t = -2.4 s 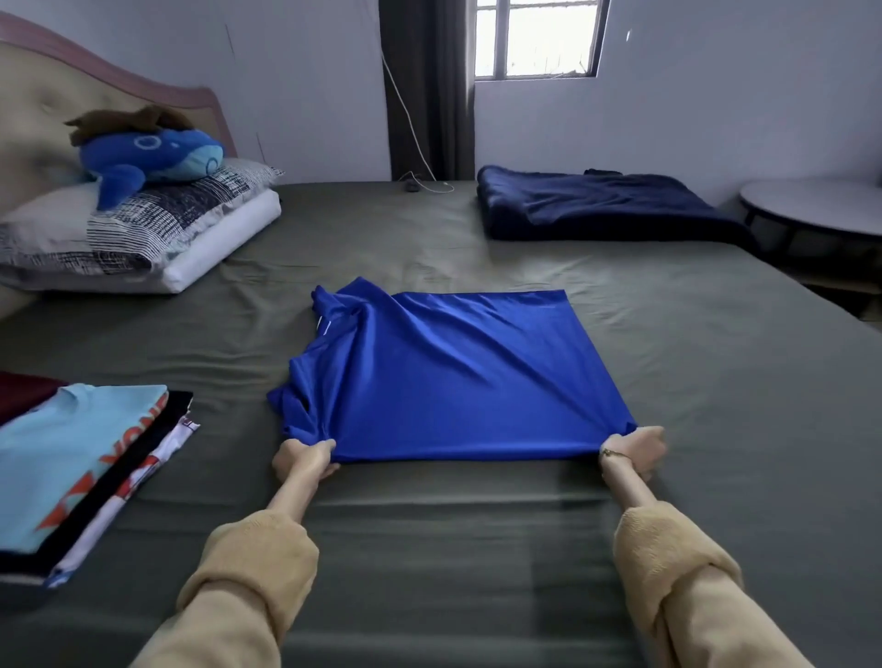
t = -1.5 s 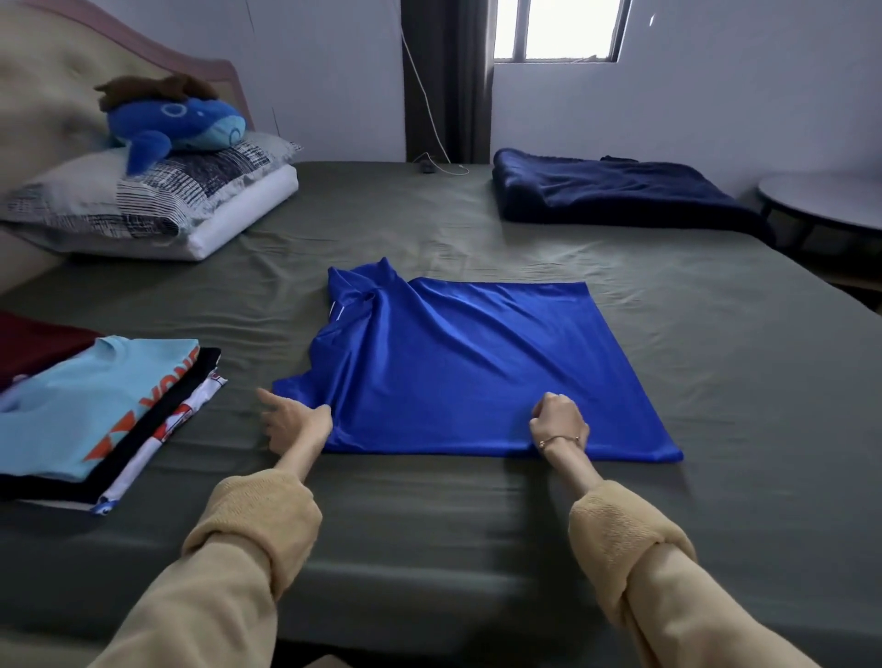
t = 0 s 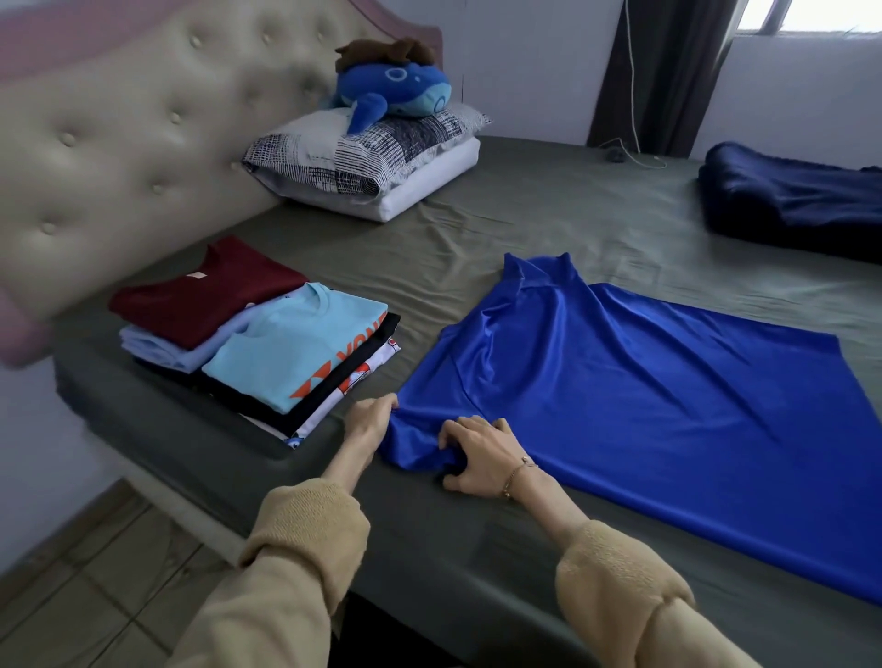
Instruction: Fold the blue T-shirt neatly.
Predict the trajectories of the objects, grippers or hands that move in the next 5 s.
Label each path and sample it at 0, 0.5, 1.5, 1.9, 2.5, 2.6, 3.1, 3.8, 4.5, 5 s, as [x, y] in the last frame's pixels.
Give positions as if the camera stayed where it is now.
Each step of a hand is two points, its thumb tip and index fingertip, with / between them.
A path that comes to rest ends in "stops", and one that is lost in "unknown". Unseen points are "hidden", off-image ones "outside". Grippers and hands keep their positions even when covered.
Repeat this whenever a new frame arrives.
royal blue T-shirt: [648, 406] [642, 406] [617, 414] [596, 432] [599, 442] [606, 447] [604, 462] [606, 470] [619, 449] [618, 420]
left hand: [396, 401]/[399, 412] [405, 436]/[398, 435] [452, 330]/[435, 330] [417, 345]/[407, 348] [493, 272]/[477, 282] [508, 266]/[491, 279] [522, 257]/[519, 263] [507, 269]/[509, 267] [441, 296]/[442, 291] [427, 348]/[404, 350]
right hand: [443, 471]/[442, 441] [466, 475]/[456, 437] [519, 322]/[514, 299] [493, 281]/[486, 281] [540, 269]/[563, 258] [545, 273]/[580, 267] [550, 267]/[558, 271] [554, 268]/[558, 265] [481, 328]/[471, 318] [420, 396]/[421, 391]

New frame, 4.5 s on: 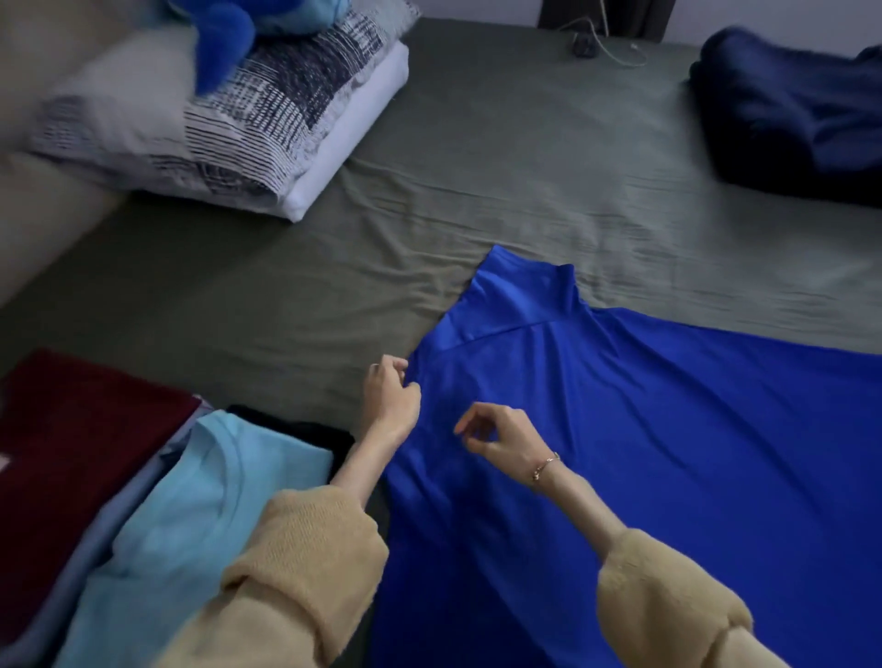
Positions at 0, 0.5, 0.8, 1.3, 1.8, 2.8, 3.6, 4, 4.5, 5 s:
royal blue T-shirt: [634, 496] [631, 465] [638, 463] [640, 467] [648, 466] [650, 472] [624, 475] [624, 475] [605, 449] [592, 446]
left hand: [405, 383]/[403, 368] [403, 491]/[368, 485] [387, 536]/[376, 564] [399, 571]/[368, 609] [379, 604]/[346, 660] outside [485, 419]/[477, 381] [491, 357]/[480, 325] [489, 318]/[482, 286] [486, 317]/[479, 283]
right hand: [474, 440]/[459, 432] [411, 606]/[414, 606] outside outside outside outside [577, 419]/[586, 378] [612, 355]/[621, 323] [554, 293]/[554, 275] [548, 280]/[553, 281]

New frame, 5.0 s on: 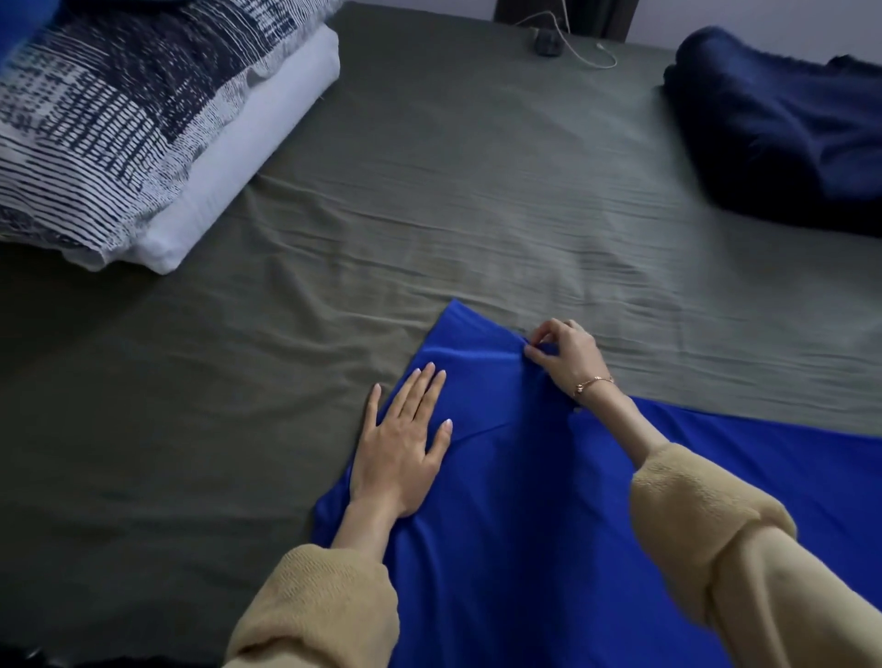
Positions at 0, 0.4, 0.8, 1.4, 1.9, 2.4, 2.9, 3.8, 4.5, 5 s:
royal blue T-shirt: [586, 544] [612, 558] [612, 558] [612, 558] [660, 623] [683, 654] outside hidden hidden hidden
left hand: [445, 421]/[435, 364] [447, 431]/[433, 367] outside/[519, 532] outside outside outside [540, 662]/[546, 623] outside outside outside
right hand: [526, 345]/[532, 344] [533, 392]/[530, 362] [694, 575]/[704, 512] outside outside outside outside outside outside outside

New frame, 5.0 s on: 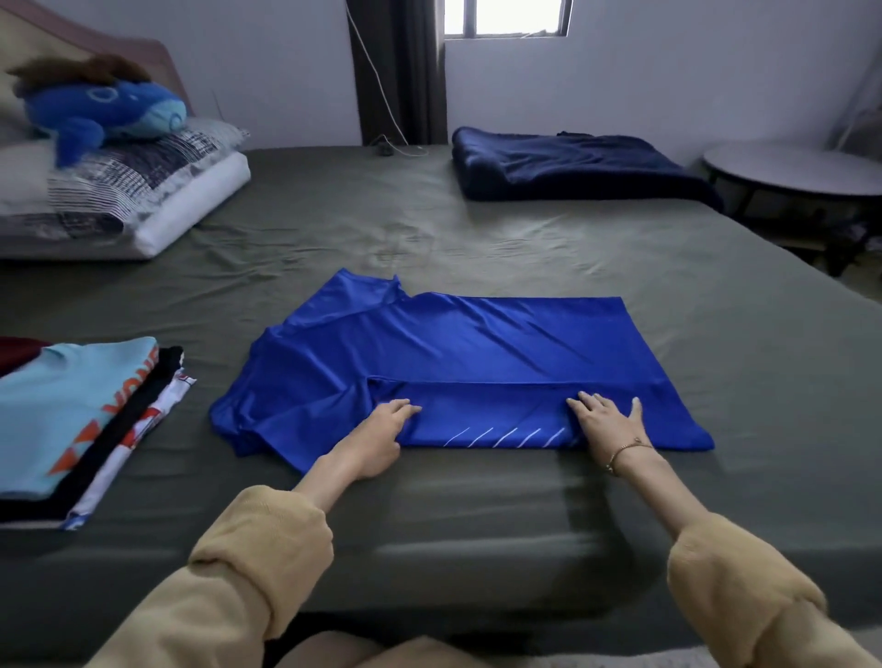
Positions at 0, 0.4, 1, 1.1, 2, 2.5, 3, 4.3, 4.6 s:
royal blue T-shirt: [462, 372] [462, 372] [414, 356] [415, 354] [424, 359] [443, 362] [462, 373] [449, 387] [448, 391]
left hand: [382, 435]/[417, 400] [285, 416]/[320, 401] [262, 400]/[244, 417] [256, 387]/[240, 409] [253, 398]/[243, 406] [249, 399]/[244, 402] [281, 359]/[287, 350] [389, 332]/[419, 325] [387, 351]/[395, 345]
right hand: [599, 428]/[573, 389] [409, 422]/[378, 391] [312, 340]/[322, 344] [310, 332]/[320, 332] [307, 346]/[305, 344] [298, 416]/[284, 388] [401, 359]/[393, 339] [621, 358]/[596, 345] [650, 409]/[619, 374]

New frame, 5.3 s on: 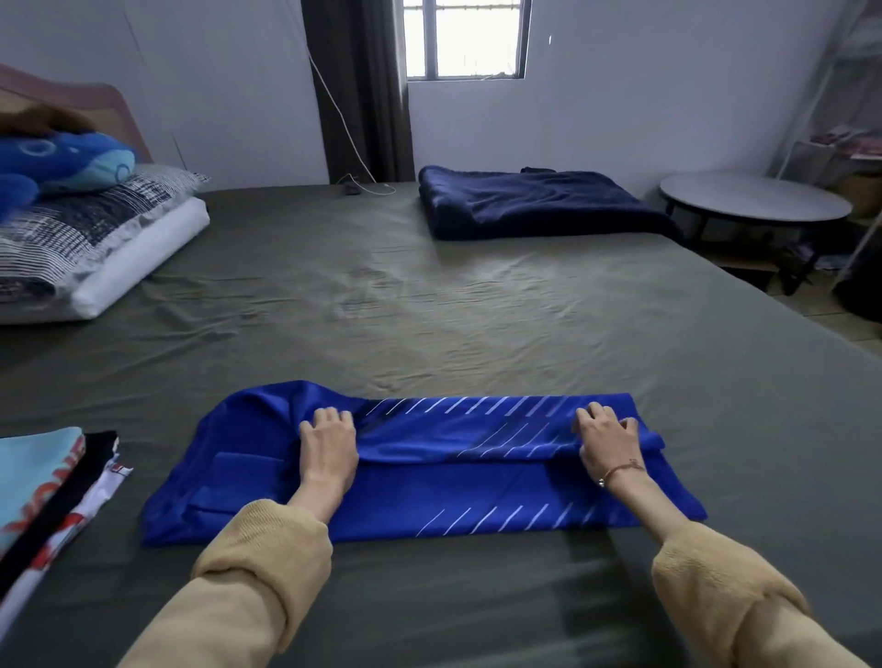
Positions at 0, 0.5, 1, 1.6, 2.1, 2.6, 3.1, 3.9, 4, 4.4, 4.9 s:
royal blue T-shirt: [420, 466] [423, 465] [423, 465] [449, 465] [416, 458] [409, 455] [404, 463] [408, 465] [412, 466] [412, 463] [429, 468]
left hand: [342, 434]/[343, 420] [411, 439]/[406, 409] [414, 428]/[408, 397] [278, 415]/[285, 401] [218, 462]/[238, 467] [225, 454]/[235, 459] [228, 463]/[223, 466] [236, 451]/[223, 454] [235, 449]/[224, 454] [226, 437]/[210, 448] [304, 437]/[293, 407]
right hand: [590, 429]/[574, 418] [525, 431]/[528, 402] [526, 422]/[525, 389] [400, 419]/[404, 404] [310, 386]/[313, 391] [244, 487]/[241, 446] [251, 450]/[276, 460] [326, 433]/[344, 429] [333, 442]/[350, 440] [311, 434]/[319, 411] [388, 425]/[397, 393]

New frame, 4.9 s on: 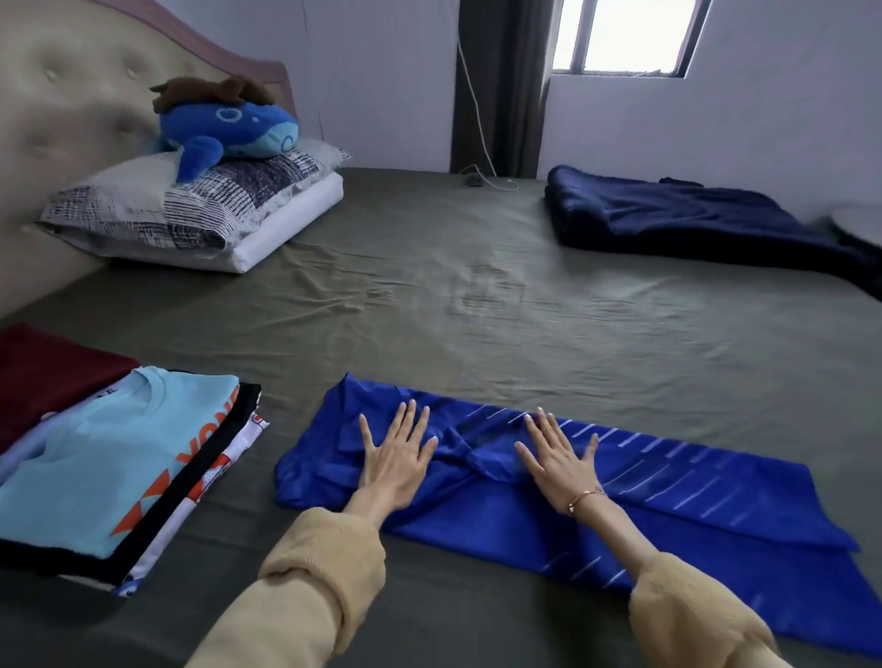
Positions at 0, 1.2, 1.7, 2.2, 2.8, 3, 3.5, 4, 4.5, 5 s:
royal blue T-shirt: [551, 499] [508, 486] [445, 464] [427, 462] [427, 473] [427, 473] [428, 468] [562, 497] [512, 486] [496, 477]
left hand: [429, 433]/[420, 399] [558, 442]/[561, 429] [357, 423]/[376, 428] [351, 419]/[343, 433] [414, 432]/[413, 397] [413, 437]/[408, 402] [417, 447]/[423, 436] [541, 481]/[551, 479] [450, 443]/[467, 454] [449, 443]/[450, 454]
right hand: [515, 441]/[526, 408] [684, 449]/[688, 450] [424, 411]/[441, 414] [390, 412]/[385, 410] [479, 437]/[492, 409] [505, 438]/[533, 413] [532, 444]/[547, 453] [668, 470]/[688, 483] [531, 423]/[534, 433] [486, 431]/[476, 438]

